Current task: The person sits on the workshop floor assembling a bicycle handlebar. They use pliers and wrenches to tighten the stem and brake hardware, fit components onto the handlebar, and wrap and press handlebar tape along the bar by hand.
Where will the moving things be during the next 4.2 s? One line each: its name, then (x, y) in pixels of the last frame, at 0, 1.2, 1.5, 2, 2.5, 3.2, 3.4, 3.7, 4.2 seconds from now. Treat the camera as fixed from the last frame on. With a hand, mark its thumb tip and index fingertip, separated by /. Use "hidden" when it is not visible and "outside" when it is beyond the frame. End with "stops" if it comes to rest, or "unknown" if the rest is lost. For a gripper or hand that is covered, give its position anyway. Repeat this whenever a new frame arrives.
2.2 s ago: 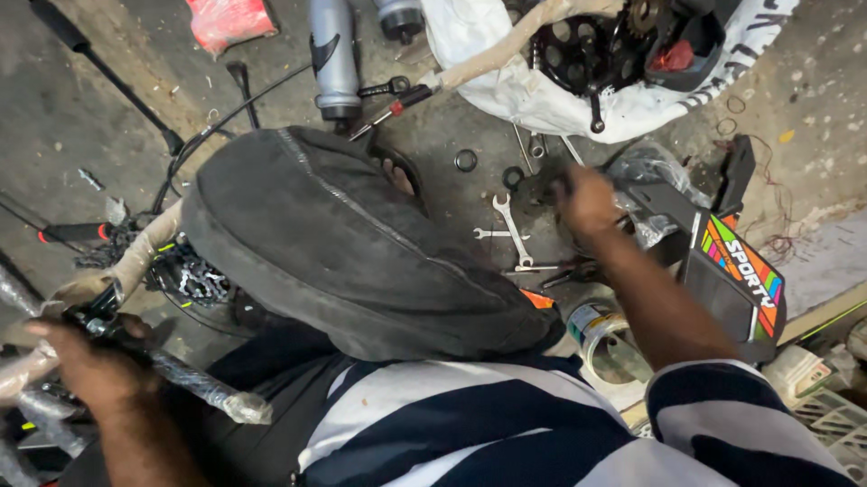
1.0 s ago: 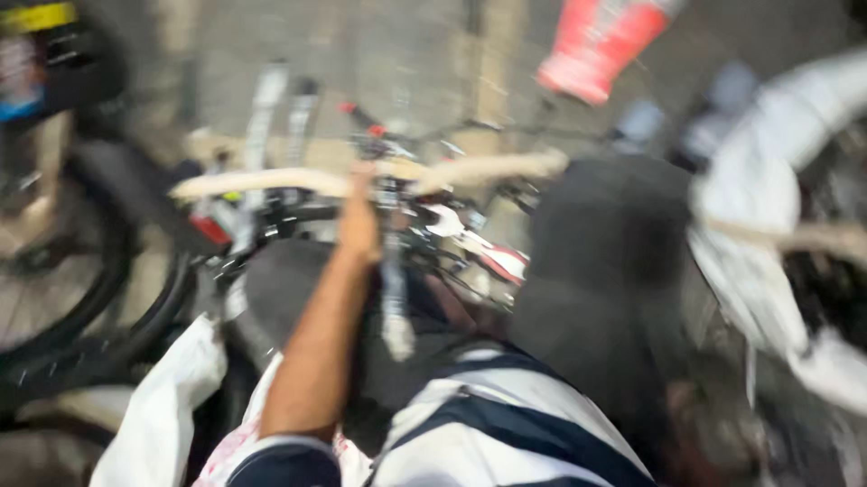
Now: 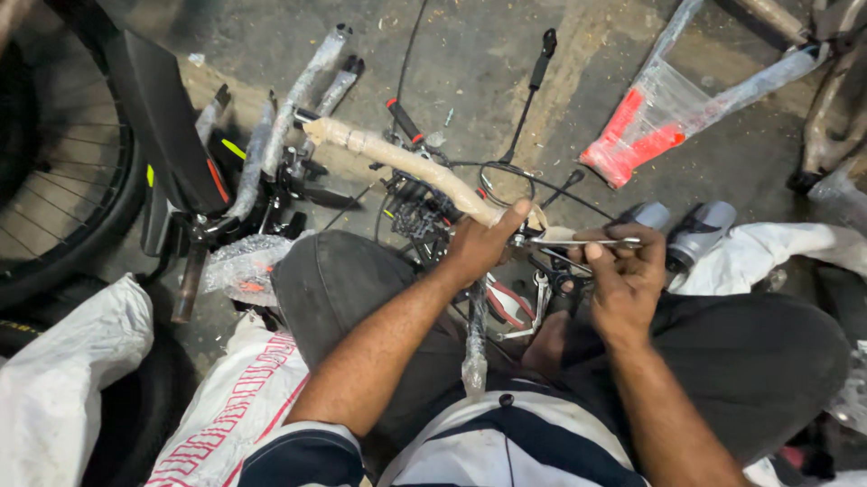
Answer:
paper-wrapped handlebar with stem: (515, 230) (535, 271) (514, 257) (523, 255) (526, 262) (528, 276) (512, 266) (517, 260) (526, 267)
silver socket wrench: (576, 243) (579, 260) (545, 239) (582, 279) (581, 293) (562, 283) (565, 282) (568, 280) (575, 276)
left hand: (525, 207)/(516, 239) (550, 302)/(553, 279) (534, 284)/(536, 263) (540, 289)/(539, 270) (547, 295)/(548, 271) (550, 316)/(546, 288) (535, 314)/(533, 290) (534, 310)/(531, 286) (549, 300)/(542, 277)
right hand: (593, 252)/(615, 237) (579, 240)/(584, 246) (534, 234)/(544, 230) (608, 283)/(607, 274) (603, 303)/(597, 293) (541, 271)/(556, 292) (450, 276)/(474, 274) (475, 290)/(476, 283) (673, 246)/(634, 275)

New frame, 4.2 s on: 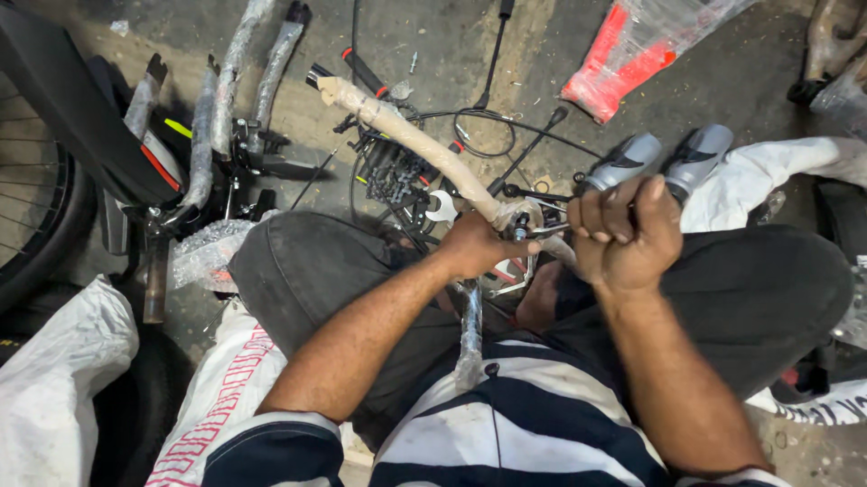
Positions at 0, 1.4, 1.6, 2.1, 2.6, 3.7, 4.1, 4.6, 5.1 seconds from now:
paper-wrapped handlebar with stem: (509, 219) (427, 151) (414, 149) (421, 150) (423, 144) (432, 139) (434, 140) (437, 140) (462, 154)
red-handled pliers: (503, 272) (503, 272) (503, 272) (437, 194) (436, 203) (530, 163) (577, 156) (541, 176) (536, 179)
left hand: (536, 252)/(528, 228) (395, 159)/(443, 129) (371, 138)/(429, 135) (380, 138)/(429, 131) (390, 131)/(434, 132) (401, 121)/(439, 111) (399, 128)/(435, 118) (395, 130)/(437, 117) (444, 145)/(472, 136)
right hand: (664, 183)/(622, 218) (491, 249)/(494, 241) (484, 248)/(485, 245) (452, 235)/(465, 213) (454, 240)/(470, 241) (485, 183)/(542, 140) (505, 176)/(547, 148) (498, 189)/(565, 140) (508, 160)/(555, 129)

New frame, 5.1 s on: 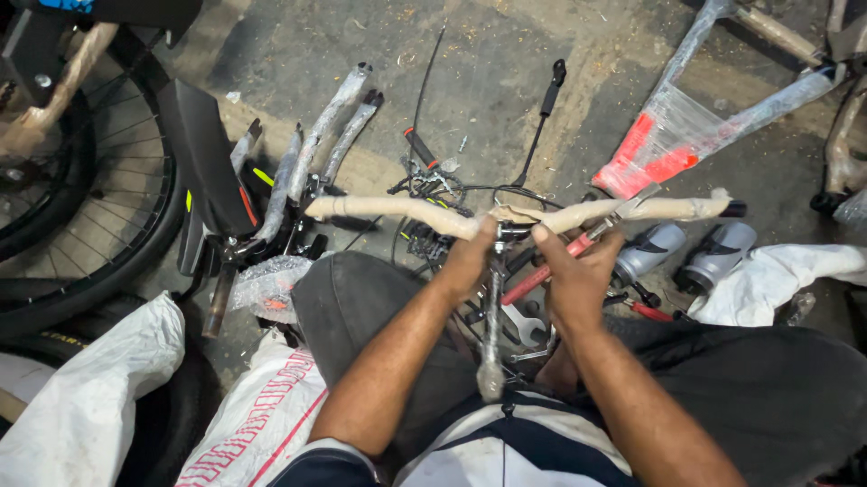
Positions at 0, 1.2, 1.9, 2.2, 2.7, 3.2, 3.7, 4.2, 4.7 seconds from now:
paper-wrapped handlebar with stem: (504, 227) (509, 264) (511, 228) (497, 209) (494, 206) (498, 209) (494, 209) (492, 208) (486, 200)
red-handled pliers: (576, 248) (598, 268) (581, 273) (532, 339) (517, 345) (511, 328) (528, 322) (543, 314) (543, 314)
left hand: (489, 218)/(513, 213) (488, 266)/(505, 270) (525, 263)/(501, 228) (513, 233)/(488, 192) (499, 226)/(482, 194) (501, 226)/(481, 200) (496, 227)/(482, 203) (496, 226)/(481, 203) (494, 216)/(477, 195)
right hand: (545, 236)/(588, 215) (555, 257)/(603, 234) (549, 270)/(564, 245) (510, 343)/(519, 327) (527, 348)/(529, 345) (514, 382)/(516, 383) (499, 353)/(500, 346) (496, 400)/(492, 383) (495, 382)/(492, 375)

